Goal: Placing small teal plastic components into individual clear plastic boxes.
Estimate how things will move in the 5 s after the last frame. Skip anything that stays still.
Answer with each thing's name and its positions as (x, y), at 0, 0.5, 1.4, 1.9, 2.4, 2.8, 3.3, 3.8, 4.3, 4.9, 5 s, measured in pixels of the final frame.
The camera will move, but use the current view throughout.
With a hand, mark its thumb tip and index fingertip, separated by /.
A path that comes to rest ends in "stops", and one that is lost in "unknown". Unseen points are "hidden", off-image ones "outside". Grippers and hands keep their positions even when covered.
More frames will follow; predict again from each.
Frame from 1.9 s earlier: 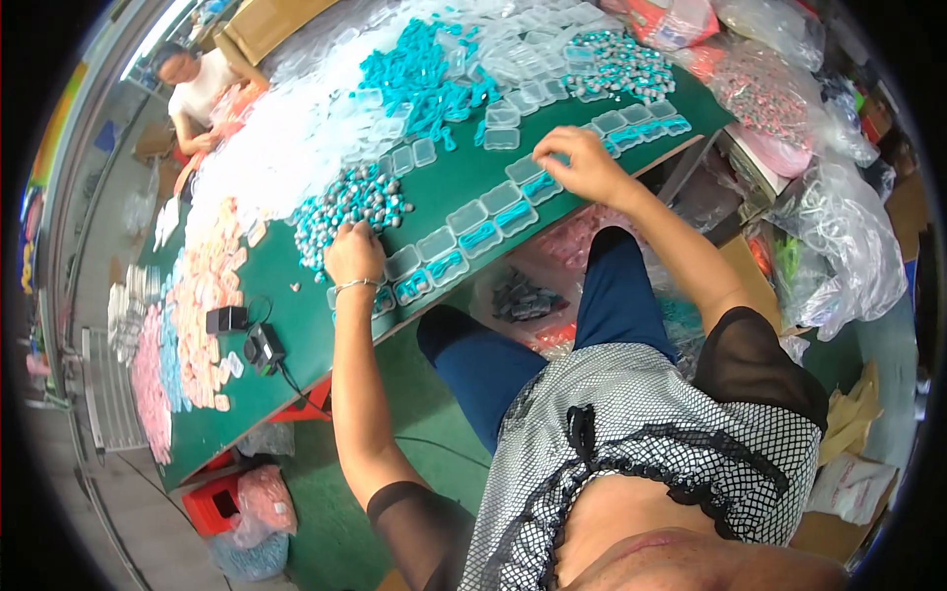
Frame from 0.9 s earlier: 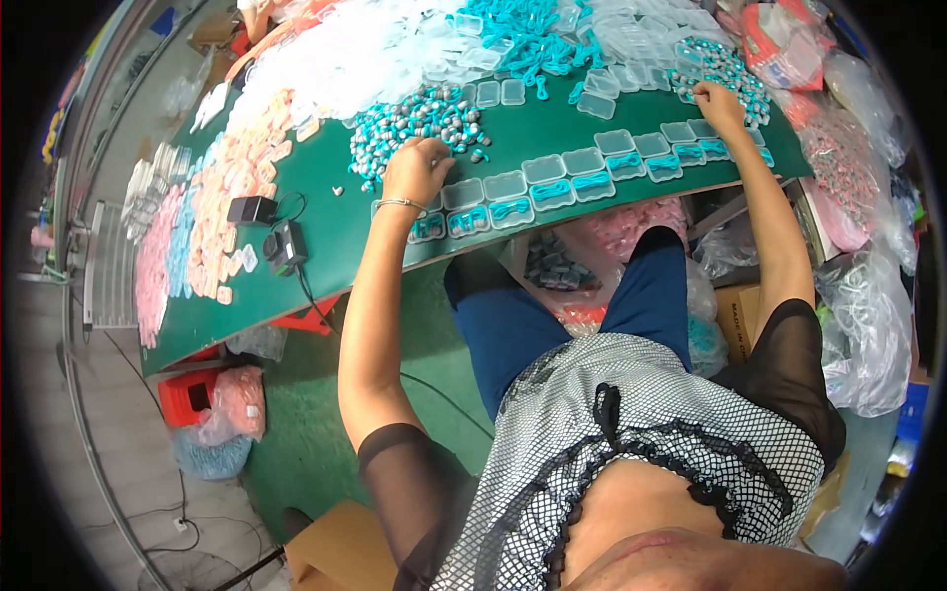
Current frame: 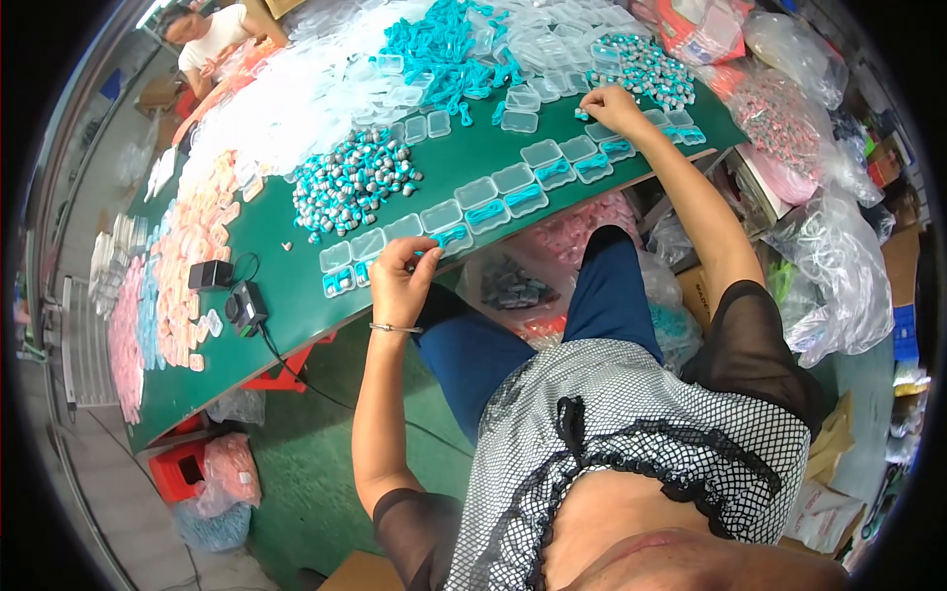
small teal and grey plastic component: (583, 109) (570, 108) (512, 179) (460, 236) stops
small teal and grey plastic component: (580, 117) (572, 115) (556, 112) (556, 112) (556, 112) (556, 112) (556, 112) (558, 116) (561, 116) (493, 213) (491, 214)
small teal and grey plastic component: hidden hidden hidden hidden hidden hidden hidden (411, 186) (427, 177) (484, 217) (482, 218)
left hand: (436, 250)/(432, 245) (439, 251)/(433, 245) (444, 246)/(440, 240) (449, 244)/(443, 241) (442, 241)/(436, 230) (416, 191)/(412, 183) (411, 197)/(398, 184) (408, 195)/(401, 193) (426, 185)/(422, 180) (480, 222)/(480, 221) (478, 222)/(479, 222)
right hand: (584, 108)/(581, 106) (575, 111)/(575, 109) (522, 176)/(516, 167) (469, 236)/(469, 231) (471, 232)/(466, 227) (514, 193)/(509, 187) (570, 103)/(563, 99) (563, 115)/(564, 108) (563, 118)/(562, 109) (510, 218)/(505, 213) (510, 217)/(504, 212)

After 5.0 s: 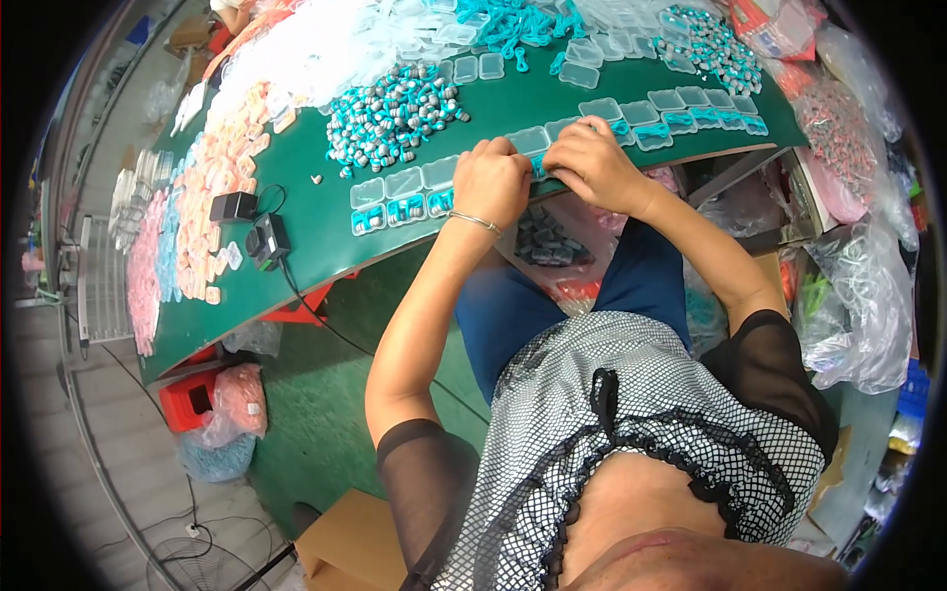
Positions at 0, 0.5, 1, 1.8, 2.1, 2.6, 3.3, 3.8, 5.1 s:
small teal and grey plastic component: hidden hidden hidden (510, 116) (576, 155) (575, 154) (568, 161) stops
small teal and grey plastic component: hidden hidden hidden (647, 75) (590, 152) stops
small teal and grey plastic component: hidden hidden hidden hidden hidden hidden hidden (471, 120) (588, 136)
left hand: (525, 173)/(526, 173) (458, 118)/(460, 104) (468, 114)/(465, 107) (510, 127)/(501, 119) (573, 166)/(567, 157) (569, 167)/(565, 158) (502, 123)/(504, 111) (463, 126)/(463, 116) (586, 141)/(589, 131)
right hand: (560, 172)/(555, 166) (582, 153)/(578, 148) (680, 75)/(677, 70) (658, 76)/(653, 68) (603, 157)/(600, 153) (599, 160)/(596, 156) (611, 154)/(609, 147) (664, 109)/(660, 104) (638, 133)/(640, 121)

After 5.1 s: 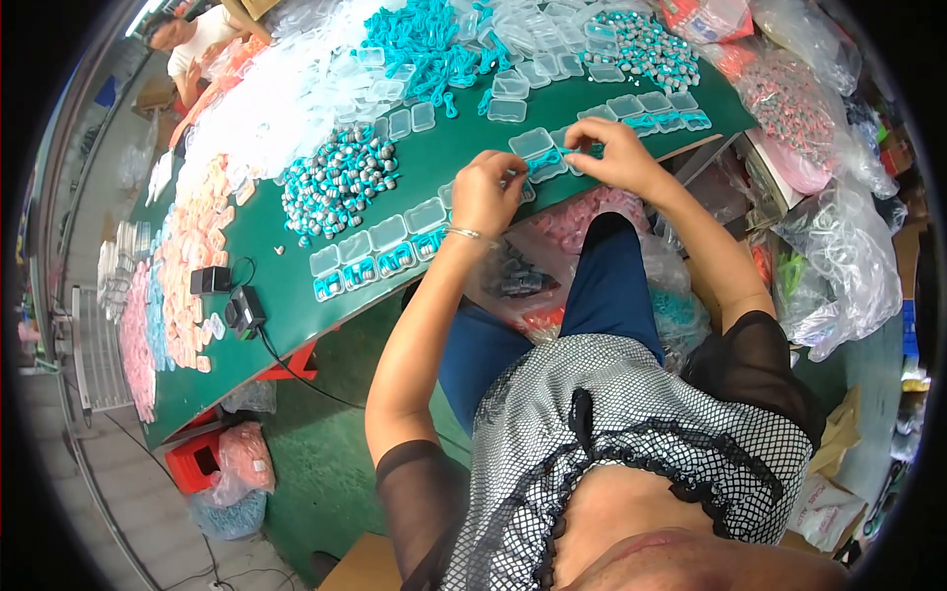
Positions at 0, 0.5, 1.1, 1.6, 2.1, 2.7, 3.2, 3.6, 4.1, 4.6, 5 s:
small teal and grey plastic component: hidden hidden hidden hidden hidden hidden hidden (403, 162) (554, 145) (567, 158) (577, 163)
small teal and grey plastic component: hidden hidden hidden hidden hidden hidden hidden (636, 71) (602, 118) (600, 145) (592, 154)
left hand: (520, 177)/(521, 167) (534, 170)/(537, 164) (534, 172)/(532, 162) (529, 171)/(529, 158) (521, 172)/(523, 159) (408, 166)/(406, 159) (387, 182)/(391, 178) (410, 160)/(410, 152) (552, 148)/(551, 138) (568, 158)/(565, 150) (572, 167)/(572, 161)
right hand: (571, 158)/(571, 146) (561, 169)/(562, 159) (560, 167)/(560, 162) (566, 163)/(564, 156) (616, 100)/(615, 98) (635, 65)/(632, 64) (630, 61)/(628, 58) (635, 67)/(635, 63) (604, 117)/(596, 111) (607, 152)/(601, 145) (604, 164)/(600, 157)

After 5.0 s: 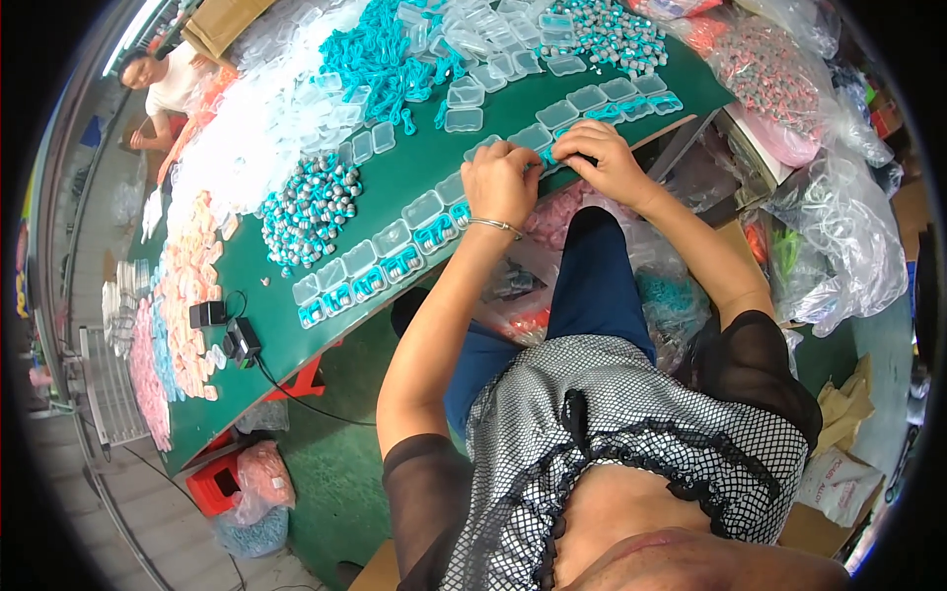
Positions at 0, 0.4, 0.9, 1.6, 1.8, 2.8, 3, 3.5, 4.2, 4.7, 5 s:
small teal and grey plastic component: hidden hidden hidden (594, 64) (597, 79) (576, 130) (579, 127) hidden hidden hidden hidden
small teal and grey plastic component: hidden hidden hidden hidden (361, 167) (563, 137) (566, 134) hidden hidden hidden hidden
small teal and grey plastic component: hidden hidden hidden hidden hidden hidden hidden hidden (589, 68) (629, 90) (651, 90)
left hand: (535, 170)/(534, 164) (534, 170)/(534, 167) (523, 170)/(518, 162) (353, 191)/(356, 181) (366, 178)/(363, 177) (560, 142)/(559, 140) (561, 141)/(557, 139) (535, 137)/(528, 131) (352, 198)/(355, 190) (386, 183)/(383, 177) (389, 171)/(384, 163)
right hand: (567, 162)/(563, 156) (568, 163)/(567, 156) (605, 65)/(596, 60) (593, 63)/(592, 55) (601, 75)/(598, 68) (591, 140)/(588, 134) (593, 136)/(591, 130) (623, 61)/(612, 60) (596, 74)/(594, 68) (629, 95)/(627, 92) (655, 96)/(650, 88)

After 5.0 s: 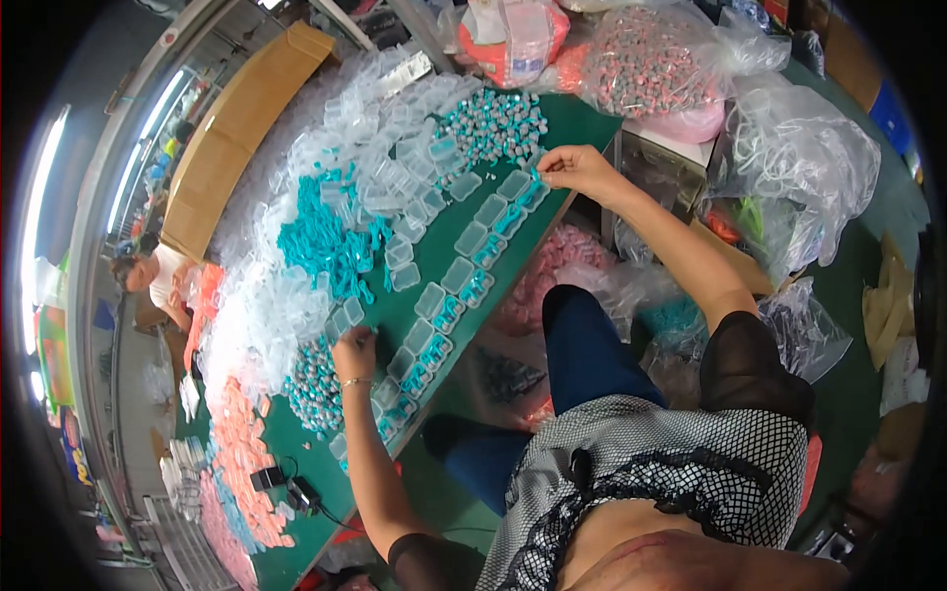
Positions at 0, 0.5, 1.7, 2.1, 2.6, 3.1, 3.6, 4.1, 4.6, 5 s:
small teal and grey plastic component: (539, 173) (520, 211) (514, 211) (517, 212) hidden hidden hidden hidden hidden hidden
small teal and grey plastic component: (367, 335) (504, 227) (509, 220) (505, 226) hidden hidden hidden hidden hidden hidden
small teal and grey plastic component: hidden hidden hidden hidden hidden hidden hidden (495, 164) (520, 166) (541, 165)
left hand: (372, 335)/(366, 329) (502, 233)/(497, 227) (511, 231)/(506, 227) (495, 232)/(485, 223) (385, 318)/(380, 313) (344, 364)/(340, 365) (350, 356)/(349, 359) (345, 362)/(345, 356) (345, 358)/(342, 356) (347, 342)/(343, 340)
right hand: (544, 176)/(538, 170) (530, 215)/(525, 208) (528, 227)/(521, 219) (524, 196)/(518, 193) (519, 154)/(520, 154) (523, 139)/(523, 139) (517, 146)/(518, 146) (500, 171)/(499, 167) (527, 173)/(523, 165) (549, 172)/(539, 162)

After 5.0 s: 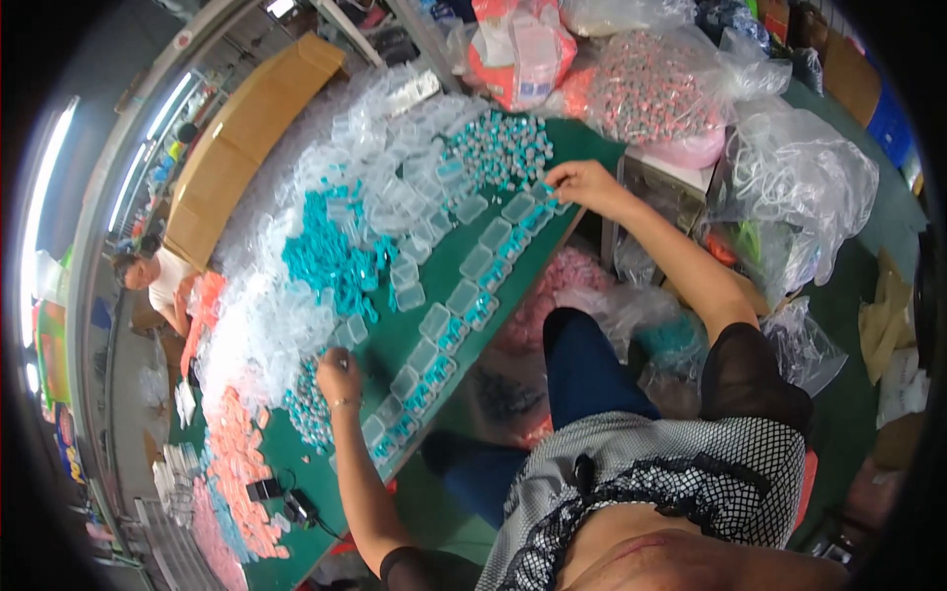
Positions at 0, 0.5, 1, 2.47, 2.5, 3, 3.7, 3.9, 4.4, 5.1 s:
small teal and grey plastic component: (547, 188) (549, 204) (548, 206) (541, 210) (542, 210) (540, 210) hidden hidden hidden hidden
small teal and grey plastic component: (343, 362) (464, 255) (513, 227) (532, 217) (533, 217) (527, 220) hidden hidden hidden hidden
small teal and grey plastic component: hidden hidden hidden hidden hidden hidden hidden hidden (522, 173) (568, 193)
left hand: (348, 356)/(345, 354) (458, 257)/(459, 247) (515, 229)/(510, 218) (531, 224)/(527, 226) (531, 224)/(528, 226) (525, 225)/(521, 218) (499, 253)/(495, 246) (443, 297)/(438, 289) (356, 376)/(357, 372) (553, 208)/(548, 204)
right hand: (555, 195)/(546, 184) (557, 206)/(551, 198) (558, 208)/(553, 200) (551, 216)/(547, 212) (551, 216)/(546, 213) (552, 215)/(548, 212) (515, 187)/(512, 184) (522, 180)/(516, 179) (532, 172)/(520, 164) (576, 193)/(571, 186)

